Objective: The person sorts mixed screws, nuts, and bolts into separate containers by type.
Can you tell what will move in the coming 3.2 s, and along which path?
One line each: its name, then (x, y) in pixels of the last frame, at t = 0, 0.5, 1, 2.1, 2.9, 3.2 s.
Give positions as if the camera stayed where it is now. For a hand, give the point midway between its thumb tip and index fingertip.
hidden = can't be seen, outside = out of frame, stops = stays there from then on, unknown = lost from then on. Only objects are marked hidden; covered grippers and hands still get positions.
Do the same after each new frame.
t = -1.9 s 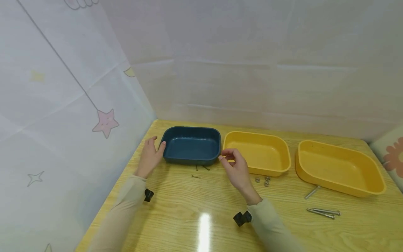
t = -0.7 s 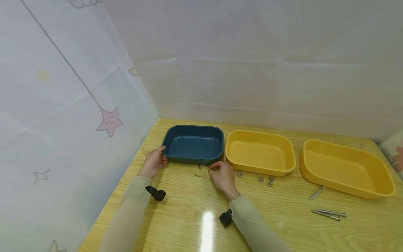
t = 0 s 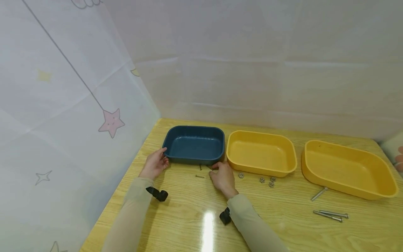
right hand: (206, 170) (207, 171) (208, 172) (210, 177) stops

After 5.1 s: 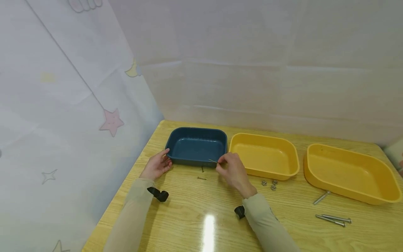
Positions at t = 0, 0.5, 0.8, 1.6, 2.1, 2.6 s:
thin dark screw: (213, 161) (213, 159) (212, 157) (214, 160) (214, 161) (214, 147)

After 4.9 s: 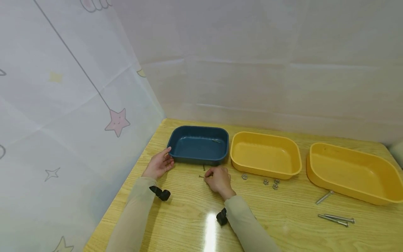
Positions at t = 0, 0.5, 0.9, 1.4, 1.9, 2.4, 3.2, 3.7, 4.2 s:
thin dark screw: (203, 177) (203, 178) (203, 178) (203, 181) (201, 177) (204, 165) (210, 157) stops
right hand: (199, 179) (200, 180) (200, 181) (201, 183) (199, 179) (201, 168) (207, 159) stops

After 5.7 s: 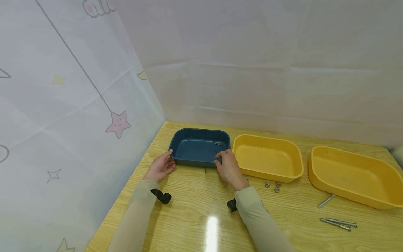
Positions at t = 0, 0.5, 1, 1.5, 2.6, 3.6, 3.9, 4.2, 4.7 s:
thin dark screw: (205, 170) (205, 170) (205, 170) (205, 170) hidden (206, 178) stops
right hand: (210, 160) (211, 156) (208, 161) (203, 173) (200, 174) (204, 182) stops

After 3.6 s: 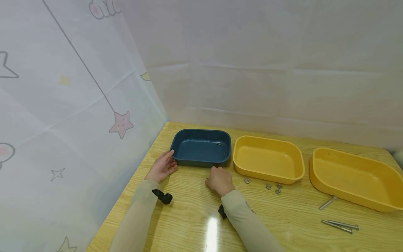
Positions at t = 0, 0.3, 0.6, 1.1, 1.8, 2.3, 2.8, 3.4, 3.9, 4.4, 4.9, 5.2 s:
thin dark screw: (207, 178) (208, 179) (208, 181) (208, 180) (209, 172) (209, 163) (210, 161) (210, 160) (211, 162) stops
right hand: (206, 182) (206, 183) (207, 184) (206, 183) (207, 175) (207, 167) (207, 165) stops

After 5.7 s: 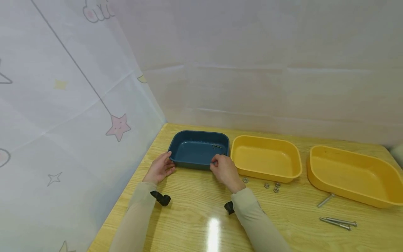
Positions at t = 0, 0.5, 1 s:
left hand: (165, 153) (165, 152) (155, 149)
right hand: (206, 164) (214, 161) (248, 151)

